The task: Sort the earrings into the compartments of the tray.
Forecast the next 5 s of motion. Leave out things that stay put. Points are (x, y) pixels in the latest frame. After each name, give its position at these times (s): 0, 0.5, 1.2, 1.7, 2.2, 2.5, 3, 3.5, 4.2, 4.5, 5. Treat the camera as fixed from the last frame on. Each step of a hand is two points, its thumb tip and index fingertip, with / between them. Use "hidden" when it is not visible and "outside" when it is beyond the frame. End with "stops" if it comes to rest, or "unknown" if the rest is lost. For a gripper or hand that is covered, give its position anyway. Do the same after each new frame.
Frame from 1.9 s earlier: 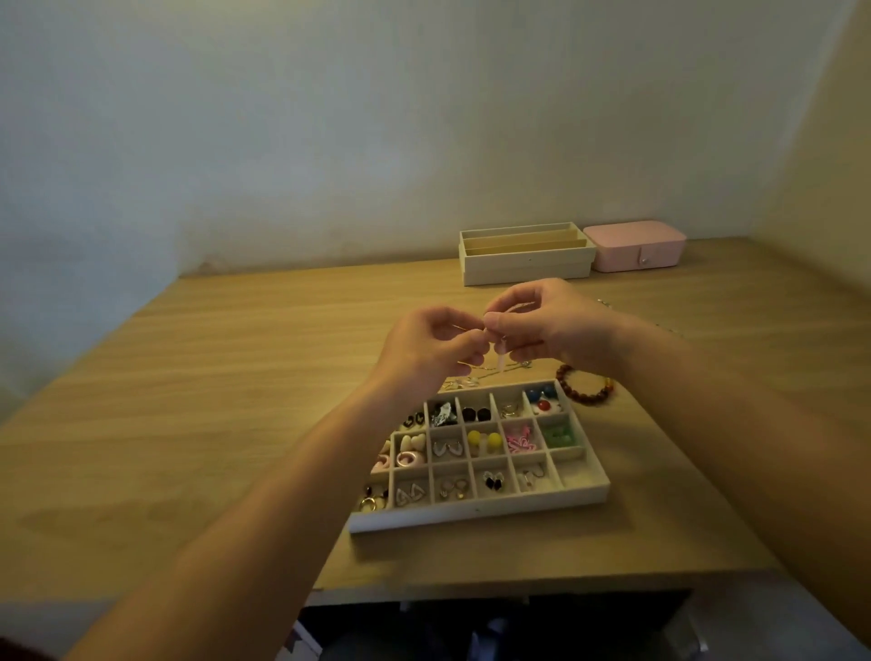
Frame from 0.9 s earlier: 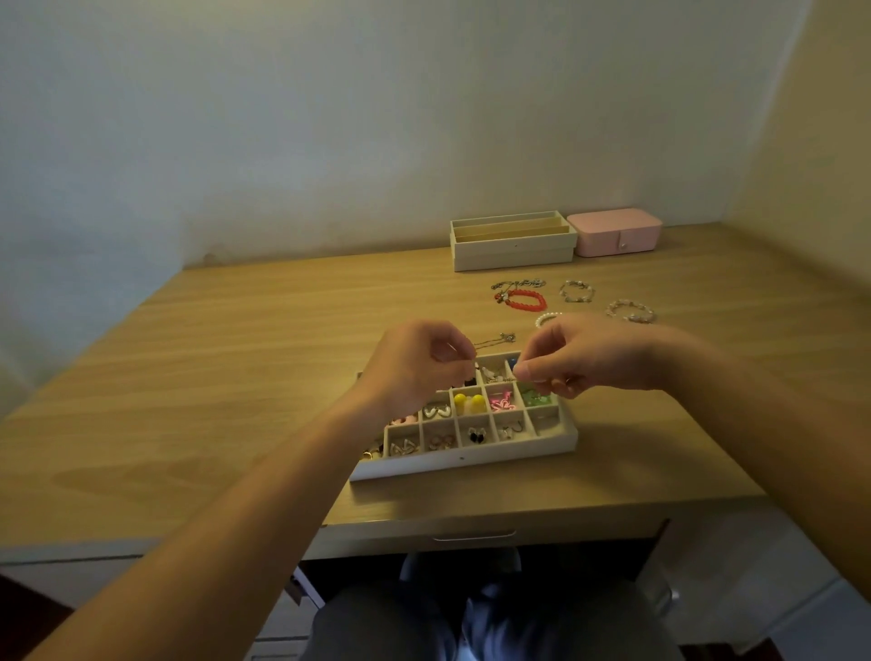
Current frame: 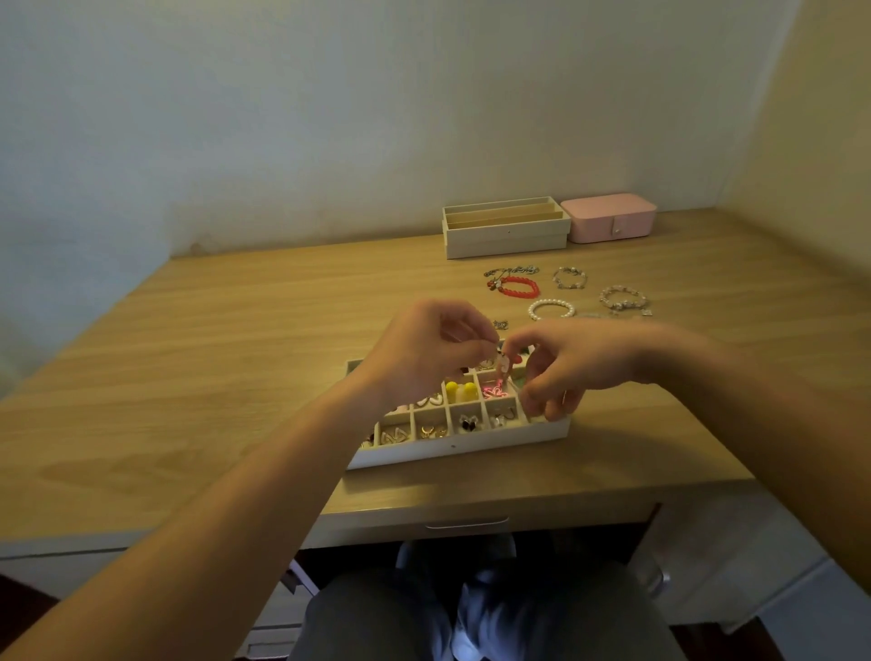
white star earring: (502, 363) (519, 362) (498, 380) (497, 394) (504, 405) (505, 404) (507, 403) (504, 412) hidden hidden hidden
left hand: (491, 350)/(491, 344) (503, 346)/(508, 340) (491, 370)/(497, 363) (492, 386)/(497, 379) (501, 400)/(503, 388) (499, 401)/(505, 391) (500, 402)/(508, 393) (481, 389)/(503, 396) (480, 410)/(507, 406) (492, 403)/(498, 412) (444, 421)/(434, 418)
right hand: (519, 403)/(499, 376) (510, 402)/(500, 390) (497, 400)/(497, 401) (501, 398)/(499, 403) (507, 406)/(499, 404) (504, 402)/(505, 406) (509, 404)/(510, 400) (510, 392)/(507, 393) (508, 404)/(488, 410) (505, 405)/(491, 411) (450, 391)/(442, 399)

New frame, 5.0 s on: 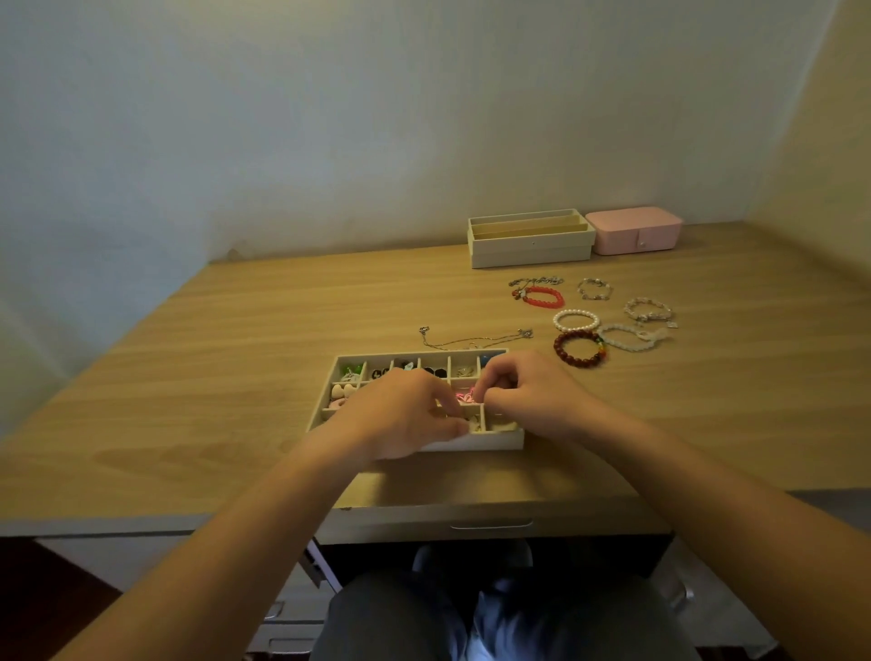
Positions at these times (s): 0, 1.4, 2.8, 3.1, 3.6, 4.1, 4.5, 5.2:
small silver earring: hidden (461, 300) (462, 291) (463, 305) (463, 373) (463, 422) (462, 422) (455, 411)
left hand: (473, 423)/(462, 421) (450, 313)/(463, 304) (472, 321)/(465, 306) (471, 331)/(468, 324) (456, 390)/(467, 377) (473, 421)/(472, 415) (463, 420)/(478, 425) (453, 415)/(474, 425)
right hand: (479, 395)/(471, 403) (473, 312)/(472, 308) (484, 305)/(476, 293) (476, 309)/(470, 307) (477, 376)/(470, 367) (473, 404)/(469, 402) (475, 412)/(468, 413) (473, 402)/(466, 406)

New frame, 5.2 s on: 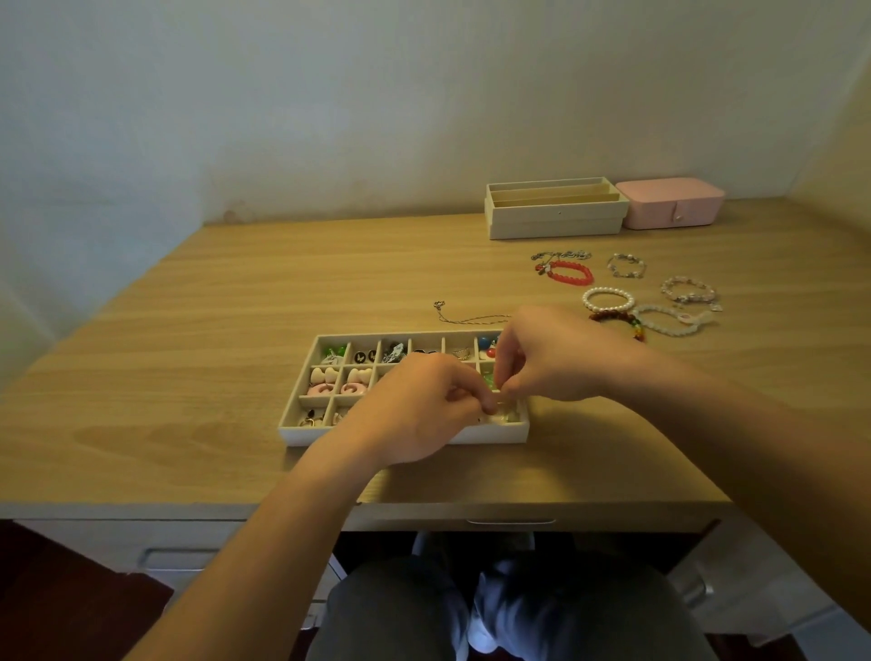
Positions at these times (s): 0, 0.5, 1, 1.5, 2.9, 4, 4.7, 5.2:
small silver earring: (499, 405) (503, 412) (518, 405) (518, 405) (518, 405) (518, 405) hidden hidden
small silver earring: hidden hidden hidden hidden (504, 282) (525, 375) (528, 391) (526, 404)
left hand: (477, 401)/(501, 413) (470, 384)/(492, 405) (469, 357)/(479, 344) (475, 333)/(481, 325) (503, 301)/(494, 289) (510, 369)/(512, 364) (520, 385)/(522, 384) (497, 371)/(517, 380)
right hand: (499, 388)/(491, 392) (508, 382)/(497, 407) (514, 331)/(499, 328) (534, 307)/(522, 312) (500, 288)/(497, 285) (514, 378)/(518, 387) (519, 387)/(517, 400) (531, 385)/(505, 397)

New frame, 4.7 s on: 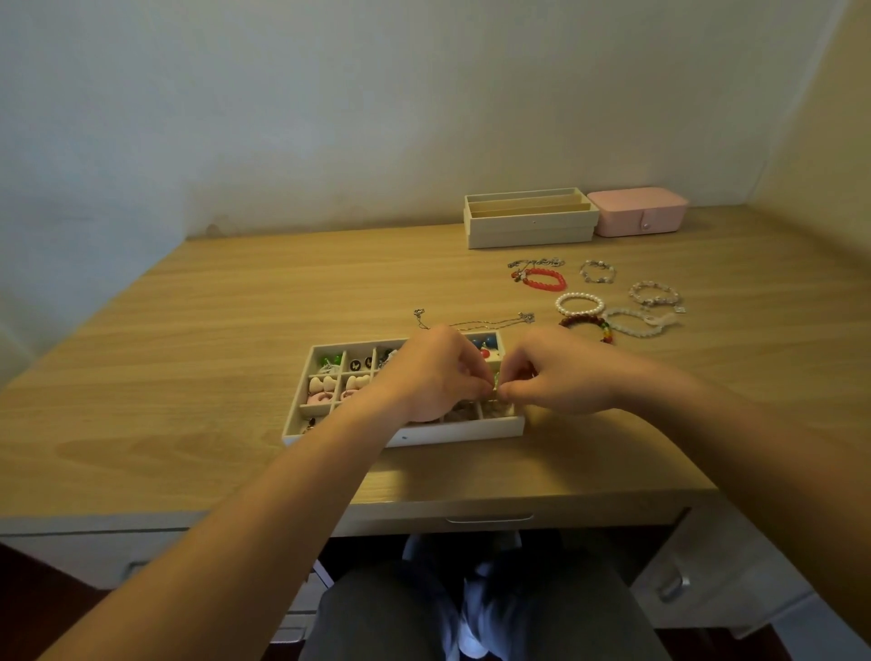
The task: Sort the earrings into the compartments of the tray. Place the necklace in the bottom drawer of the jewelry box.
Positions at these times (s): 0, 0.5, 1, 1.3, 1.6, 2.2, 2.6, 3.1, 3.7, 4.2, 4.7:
white grid compartment tray: (404, 390) (404, 390) (404, 390) (404, 390) (404, 390) (404, 390) (404, 390) (390, 385) (383, 264) (392, 260) (388, 267)
left hand: (493, 387)/(496, 386) (471, 374)/(490, 382) (482, 394)/(502, 400) (480, 394)/(500, 400) (470, 382)/(485, 392) (464, 417)/(443, 420) (486, 359)/(483, 360) (370, 340)/(332, 320) (346, 257)/(321, 254) (359, 250)/(341, 247) (492, 208)/(465, 207)
right hand: (493, 389)/(491, 402) (504, 386)/(480, 400) (509, 385)/(487, 398) (505, 384)/(486, 398) (500, 377)/(485, 390) (480, 369)/(481, 368) (501, 340)/(504, 349) (472, 355)/(483, 369) (462, 257)/(461, 264) (464, 246)/(465, 260) (588, 209)/(597, 200)

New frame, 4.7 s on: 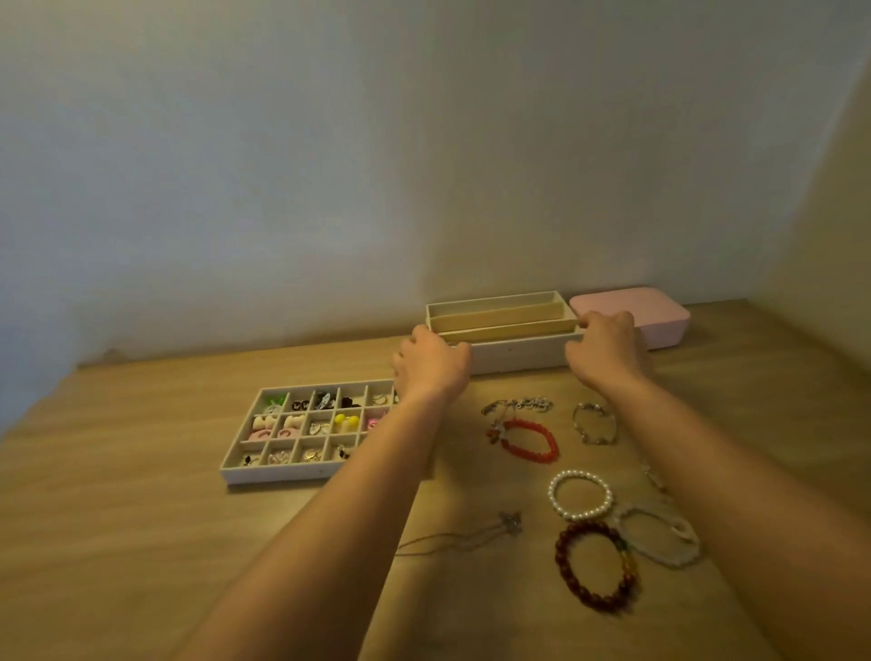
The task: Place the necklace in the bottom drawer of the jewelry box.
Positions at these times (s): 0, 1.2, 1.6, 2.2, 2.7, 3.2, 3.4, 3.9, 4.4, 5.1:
white tray with long tan dividers: (505, 323) (504, 327) (448, 454) outside outside outside outside outside outside outside
left hand: (458, 342)/(425, 334) (427, 345)/(414, 329) (333, 492)/(331, 445) outside outside outside outside outside (344, 655)/(349, 630) (355, 527)/(356, 534)
right hand: (577, 339)/(586, 323) (573, 330)/(587, 340) (542, 439)/(559, 479) outside outside outside outside (519, 655)/(509, 633) (583, 642)/(575, 630) (540, 506)/(536, 512)

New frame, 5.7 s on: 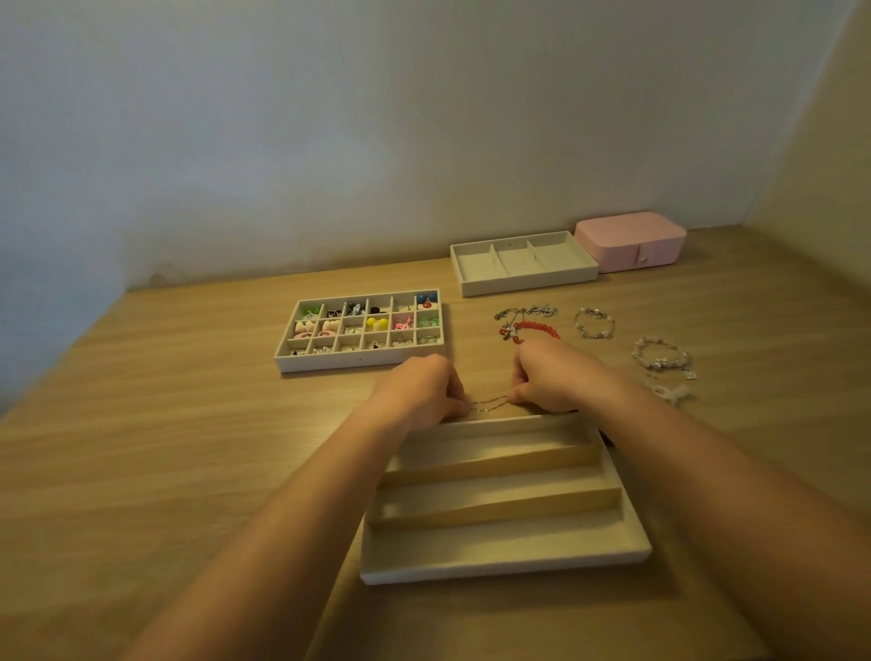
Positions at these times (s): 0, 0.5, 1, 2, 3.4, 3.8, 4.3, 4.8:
thin chain necklace: (487, 402) (487, 381) (471, 384) (460, 367) (451, 368) (449, 368) (442, 377) (461, 356)
left hand: (465, 407)/(464, 401) (468, 384)/(466, 381) (487, 326)/(502, 327) (496, 315)/(503, 328) (409, 306)/(429, 282) (424, 298)/(448, 292) (413, 299)/(449, 306) (473, 291)/(478, 287)
right hand: (508, 395)/(521, 396) (493, 355)/(498, 356) (480, 308)/(484, 308) (508, 346)/(486, 330) (487, 307)/(492, 309) (431, 309)/(455, 285) (439, 317)/(434, 310) (468, 270)/(457, 270)

